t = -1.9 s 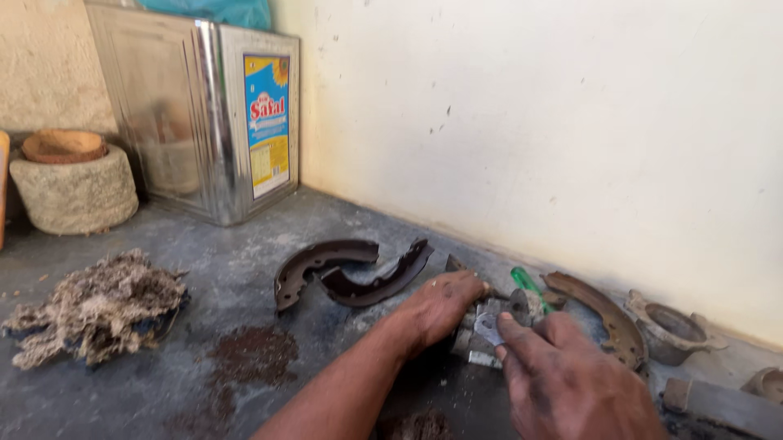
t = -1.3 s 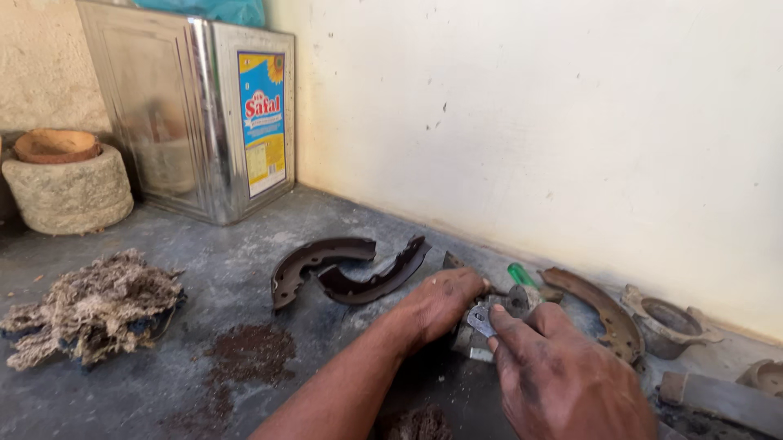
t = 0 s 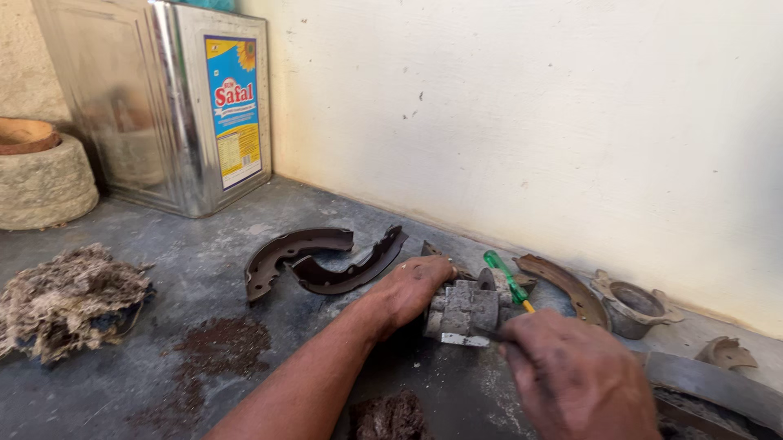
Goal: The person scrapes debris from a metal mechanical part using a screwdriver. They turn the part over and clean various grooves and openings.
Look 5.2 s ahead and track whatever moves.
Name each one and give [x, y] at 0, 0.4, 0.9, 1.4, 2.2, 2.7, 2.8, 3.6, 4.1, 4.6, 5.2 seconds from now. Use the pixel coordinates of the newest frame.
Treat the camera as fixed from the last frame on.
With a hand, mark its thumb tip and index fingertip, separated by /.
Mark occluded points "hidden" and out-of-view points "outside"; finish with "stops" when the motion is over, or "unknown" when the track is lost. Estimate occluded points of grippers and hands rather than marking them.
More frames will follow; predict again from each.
grey cylindrical metal housing: [462, 312] [463, 313] [466, 308] [466, 308] [464, 308] [465, 307] [465, 307] [467, 307] [465, 300] [454, 313] [450, 281]
flat metal scraper blade: [494, 335] [484, 344] [476, 341] [504, 330] [499, 334] [505, 334] [498, 341] [482, 320] [489, 313] [471, 323] [492, 306]
left hand: [447, 268]/[445, 290] [450, 267]/[447, 285] [448, 262]/[447, 286] [445, 264]/[445, 285] [445, 263]/[445, 289] [441, 264]/[442, 290] [444, 264]/[442, 288] [449, 268]/[449, 287] [437, 268]/[441, 273] [502, 296]/[449, 269] [440, 232]/[432, 241]
right hand: [505, 346]/[504, 338] [503, 360]/[499, 351] [498, 358]/[498, 358] [510, 343]/[512, 338] [508, 350]/[510, 336] [510, 349]/[514, 345] [506, 351]/[508, 352] [489, 342]/[499, 322] [496, 334]/[501, 320] [482, 346]/[487, 337] [504, 329]/[508, 305]

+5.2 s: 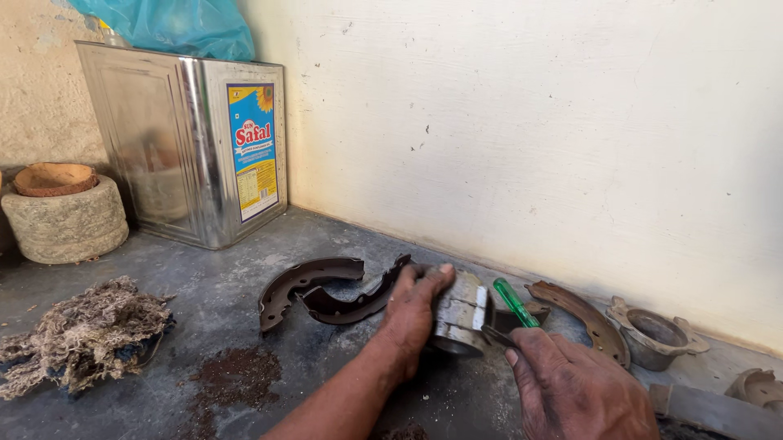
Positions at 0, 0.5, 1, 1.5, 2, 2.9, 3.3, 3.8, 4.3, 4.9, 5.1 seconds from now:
grey cylindrical metal housing: [459, 313] [470, 322] [469, 322] [469, 324] [464, 328] [477, 329] stops
flat metal scraper blade: [502, 339] [481, 337] [475, 341] [479, 340] [503, 331] [502, 334] [496, 337] [486, 349] [483, 346] [498, 339] [478, 346]
left hand: [447, 264]/[441, 272] [453, 274]/[449, 279] [445, 274]/[450, 291] [446, 276]/[451, 295] [439, 273]/[453, 275] [456, 275]/[462, 277] [462, 275]/[468, 279] [468, 278]/[479, 288] stops
right hand: [514, 363]/[518, 337] [494, 362]/[489, 328] [490, 364]/[478, 337] [491, 367]/[483, 328] [526, 353]/[516, 326] [520, 357]/[514, 336] [516, 357]/[509, 337] [507, 359]/[499, 342] [506, 364]/[497, 343] [517, 368]/[505, 346] [507, 365]/[492, 343]

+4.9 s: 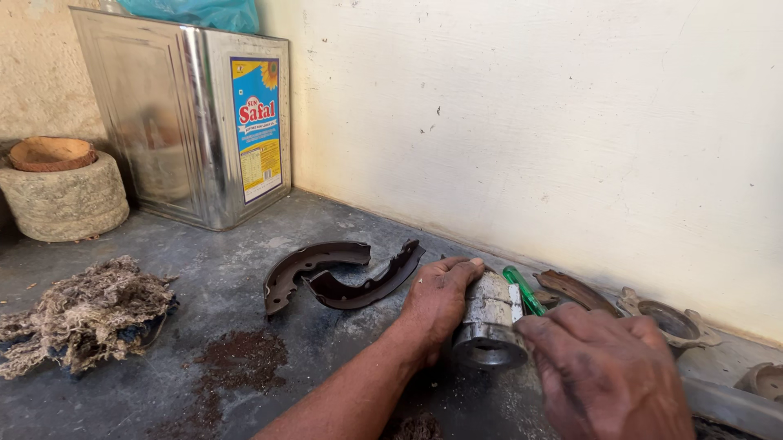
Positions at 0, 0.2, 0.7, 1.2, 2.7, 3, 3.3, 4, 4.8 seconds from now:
grey cylindrical metal housing: [492, 320] [489, 316] [473, 316] [470, 322] [470, 336] [473, 331] [475, 337] [475, 340] [472, 346]
flat metal scraper blade: [511, 328] [491, 333] [507, 335] [537, 332] [488, 333] [490, 323] [490, 321] [501, 320] [512, 318]
left hand: [478, 262]/[488, 267] [478, 262]/[489, 272] [457, 261]/[463, 261] [466, 255]/[474, 279] [474, 276]/[477, 280] [480, 270]/[475, 264] [480, 277]/[480, 277] [478, 278]/[476, 283] [477, 286]/[475, 285]
right hand: [531, 357]/[518, 335] [521, 354]/[506, 331] [519, 362]/[516, 342] [546, 351]/[549, 312] [505, 363]/[497, 335] [500, 356]/[495, 327] [500, 351]/[495, 322] [512, 338]/[509, 320] [524, 336]/[523, 320]

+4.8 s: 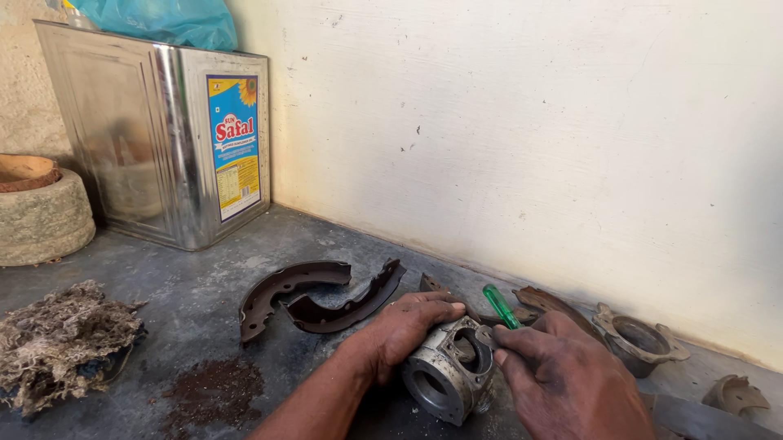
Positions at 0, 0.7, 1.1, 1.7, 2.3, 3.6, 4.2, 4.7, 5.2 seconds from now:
flat metal scraper blade: [492, 339] [490, 337] [491, 339] [492, 339] [508, 339] [488, 348] [490, 349] [479, 353] [547, 375]
left hand: [457, 307]/[455, 304] [472, 311]/[466, 312] [476, 310]/[468, 313] [473, 309]/[467, 311] [473, 307]/[473, 314] [470, 309]/[477, 316] [469, 312]/[472, 316] [470, 310]/[472, 316] [479, 312]/[468, 316]
right hand: [503, 358]/[502, 340] [500, 356]/[498, 338] [499, 359]/[498, 338] [498, 358]/[498, 335] [504, 351]/[508, 322] [489, 367]/[489, 327] [486, 373]/[484, 337] [479, 374]/[477, 334] [541, 400]/[535, 372]

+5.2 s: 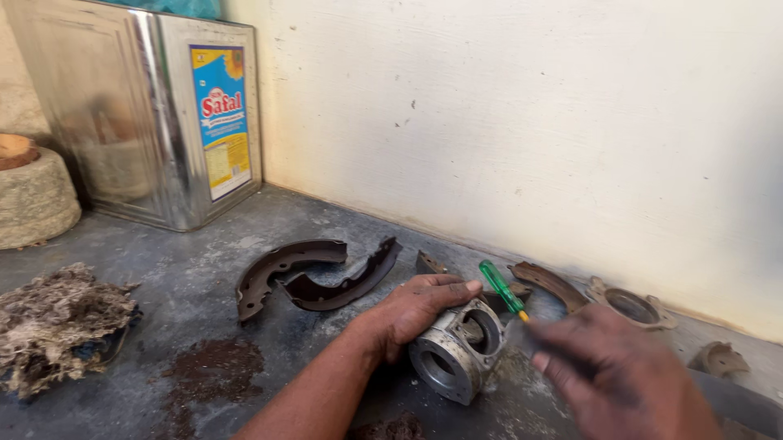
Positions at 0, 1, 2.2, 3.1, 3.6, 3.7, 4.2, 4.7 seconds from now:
flat metal scraper blade: [544, 345] [522, 360] [522, 361] [537, 356] [534, 350] [532, 348] [533, 350] [524, 357]
right hand: [539, 369]/[533, 342] [521, 388]/[519, 347] [521, 385]/[518, 346] [541, 381]/[538, 347] [526, 365]/[529, 336] [525, 365]/[526, 333] [529, 367]/[533, 334] [521, 385]/[519, 347]

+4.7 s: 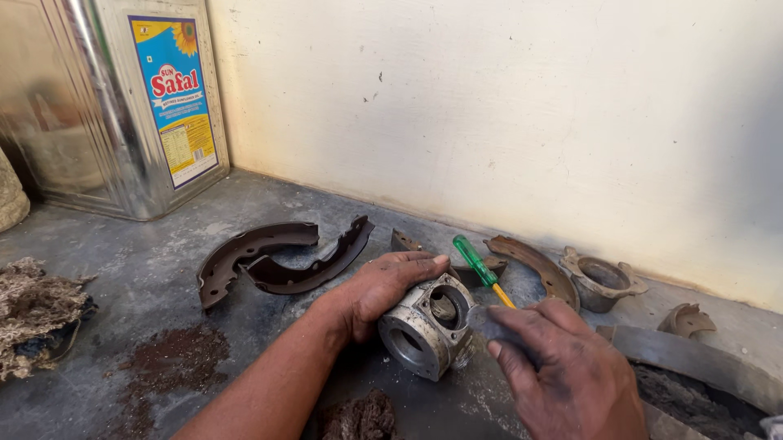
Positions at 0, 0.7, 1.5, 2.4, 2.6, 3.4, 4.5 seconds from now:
grey cylindrical metal housing: [427, 325] [426, 324] [427, 309] [412, 286] [442, 325] [438, 330] [442, 334]
flat metal scraper blade: [497, 330] [493, 328] [550, 384] [550, 384] [550, 384] hidden hidden
dark brown greasy rag: [358, 418] [358, 418] [358, 418] [460, 339] [525, 299] [491, 326] [437, 286]
left hand: [443, 258]/[450, 274] [442, 257]/[454, 274] [425, 242]/[435, 248] [397, 225]/[423, 246] [439, 254]/[453, 272] [441, 260]/[455, 274] [437, 264]/[455, 273]
right hand: [494, 358]/[491, 321] [487, 353]/[486, 318] [409, 392]/[392, 362] [485, 343]/[472, 326] [553, 279]/[551, 266] [501, 364]/[492, 349] [436, 292]/[436, 277]

